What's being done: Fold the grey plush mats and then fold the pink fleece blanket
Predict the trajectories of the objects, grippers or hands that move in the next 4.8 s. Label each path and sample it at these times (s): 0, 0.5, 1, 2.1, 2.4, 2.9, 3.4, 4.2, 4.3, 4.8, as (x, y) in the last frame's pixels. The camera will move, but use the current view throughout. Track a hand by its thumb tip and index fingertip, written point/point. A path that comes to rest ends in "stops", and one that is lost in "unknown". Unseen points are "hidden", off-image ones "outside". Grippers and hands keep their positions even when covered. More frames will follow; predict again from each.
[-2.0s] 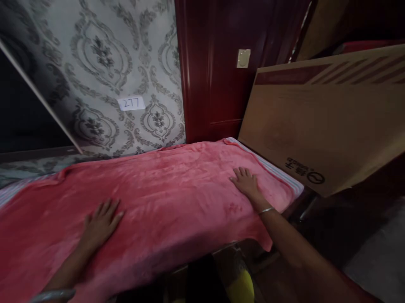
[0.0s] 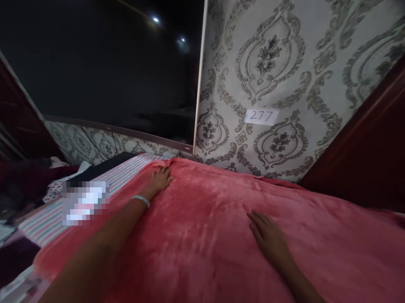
pink fleece blanket: (231, 240) (231, 240) (231, 240) (231, 240) (294, 231) (295, 222) (282, 219) (283, 226) stops
left hand: (171, 176)/(170, 169) (175, 167)/(170, 162) (207, 177)/(204, 170) (270, 192)/(264, 184) (297, 210)/(291, 198) (292, 212)/(288, 199) (289, 210)/(283, 196) (295, 212)/(286, 197) stops
right hand: (252, 223)/(246, 215) (253, 224)/(247, 215) (251, 219)/(245, 209) outside outside outside outside (384, 214)/(381, 209) (397, 219)/(394, 213) outside

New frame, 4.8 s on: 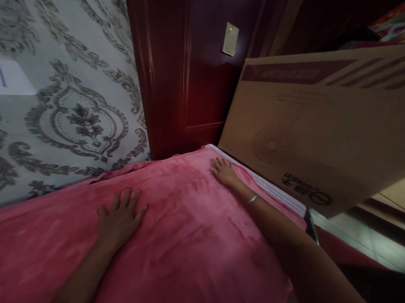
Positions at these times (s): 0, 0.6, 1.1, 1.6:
pink fleece blanket: (123, 248) (127, 247) (129, 244) (118, 264)
right hand: (211, 169)/(212, 161) (244, 174)/(247, 172) (253, 177)/(253, 180) (265, 186)/(268, 190)

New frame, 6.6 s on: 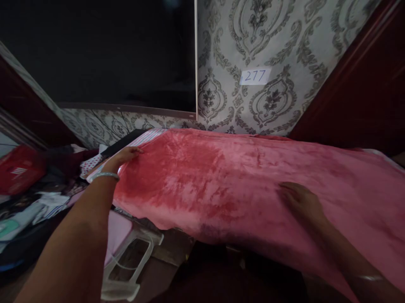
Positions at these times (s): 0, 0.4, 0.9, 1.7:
right hand: (284, 188)/(277, 188) (232, 179)/(228, 174) (224, 182)/(224, 171) (246, 166)/(243, 168)

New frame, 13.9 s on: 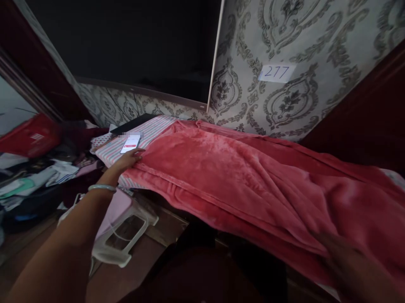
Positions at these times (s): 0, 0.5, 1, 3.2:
pink fleece blanket: hidden hidden (258, 190) (243, 187)

